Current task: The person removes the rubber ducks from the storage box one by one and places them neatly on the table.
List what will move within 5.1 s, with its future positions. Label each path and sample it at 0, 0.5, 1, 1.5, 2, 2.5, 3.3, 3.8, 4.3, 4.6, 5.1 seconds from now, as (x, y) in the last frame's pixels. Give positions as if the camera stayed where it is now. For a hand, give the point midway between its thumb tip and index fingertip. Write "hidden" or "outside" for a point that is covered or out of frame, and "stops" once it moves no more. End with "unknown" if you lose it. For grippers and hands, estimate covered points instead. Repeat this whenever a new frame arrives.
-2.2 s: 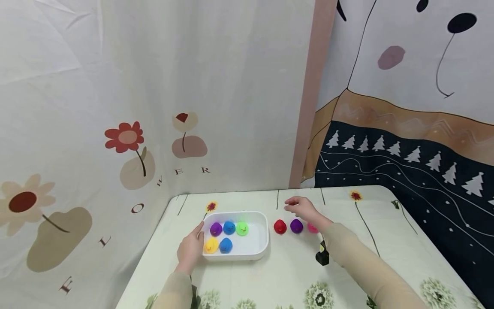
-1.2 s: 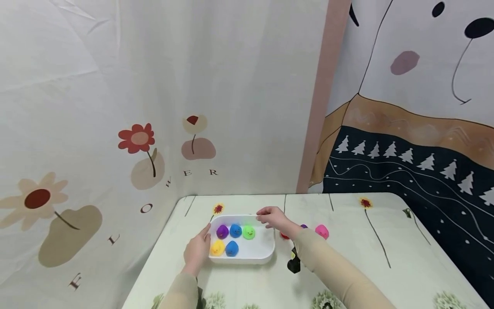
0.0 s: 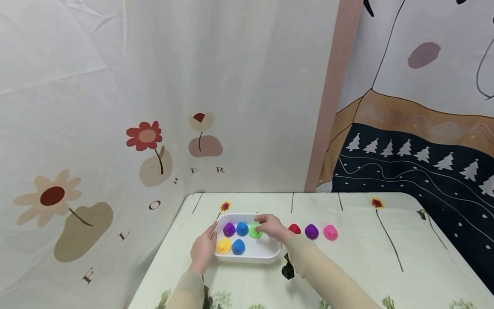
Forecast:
green rubber duck: (255, 230) (255, 230) (255, 231) (255, 231) (255, 232) (255, 233) (255, 233) (254, 230) (256, 227) (260, 224) (272, 220)
right hand: (248, 226) (248, 228) (248, 230) (248, 232) (249, 234) (248, 235) (247, 234) (247, 230) (250, 226) (254, 225) (267, 221)

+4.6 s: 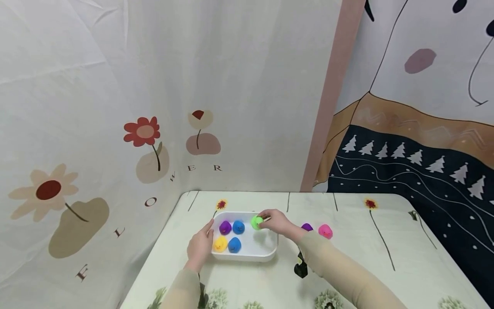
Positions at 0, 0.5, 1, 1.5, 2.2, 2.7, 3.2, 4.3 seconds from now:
green rubber duck: (257, 222) (270, 219) (287, 216) (305, 215) (333, 221) (340, 227) (343, 231) (344, 232)
right hand: (251, 223) (264, 220) (281, 217) (300, 216) (327, 221) (335, 226) (338, 231) (275, 214)

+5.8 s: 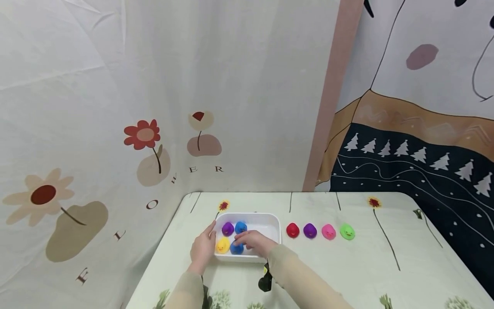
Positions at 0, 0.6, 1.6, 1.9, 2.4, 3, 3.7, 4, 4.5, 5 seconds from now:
blue rubber duck: (236, 247) (236, 247) (236, 248) (236, 247) (240, 245) (245, 241) (248, 241) (250, 238) (254, 235) (268, 230)
right hand: (226, 243) (227, 248) (227, 250) (228, 249) (232, 245) (237, 242) (241, 241) (243, 239) (248, 235) (261, 229)

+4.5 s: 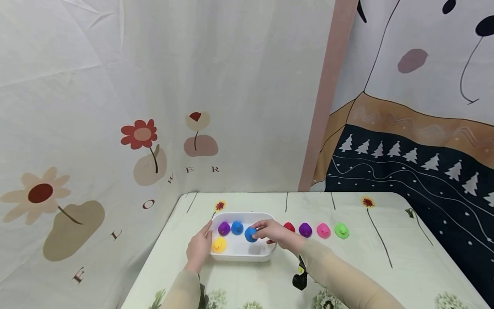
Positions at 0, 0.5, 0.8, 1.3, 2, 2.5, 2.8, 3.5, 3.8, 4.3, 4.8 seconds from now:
blue rubber duck: (251, 234) (264, 229) (275, 228) (286, 235) (292, 247) stops
right hand: (245, 234) (258, 228) (270, 228) (280, 235) (286, 246) (286, 251) (286, 251) (285, 247) (281, 235) (261, 227) (239, 231)

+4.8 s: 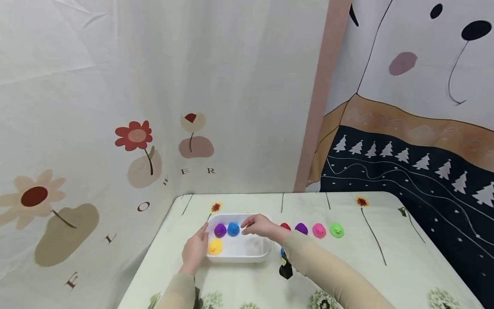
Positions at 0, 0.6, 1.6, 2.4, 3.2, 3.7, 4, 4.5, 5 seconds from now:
yellow rubber duck: (215, 247) (215, 247) (215, 248) (215, 248) (219, 246) (223, 245) (229, 242) (232, 244) (238, 244)
right hand: (235, 232) (213, 236) (206, 247) (207, 249) (209, 246) (214, 245) (220, 242) (224, 245) (230, 245)

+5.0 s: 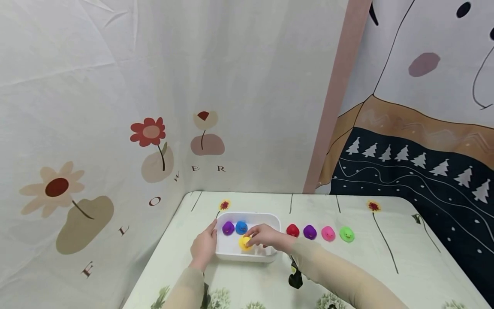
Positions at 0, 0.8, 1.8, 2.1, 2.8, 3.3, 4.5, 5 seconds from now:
yellow rubber duck: (245, 243) (257, 241) (271, 239) (274, 239) (289, 240) (299, 243) (313, 250) (315, 254)
right hand: (238, 243) (250, 240) (264, 238) (268, 238) (283, 239) (293, 241) (307, 249) (309, 252)

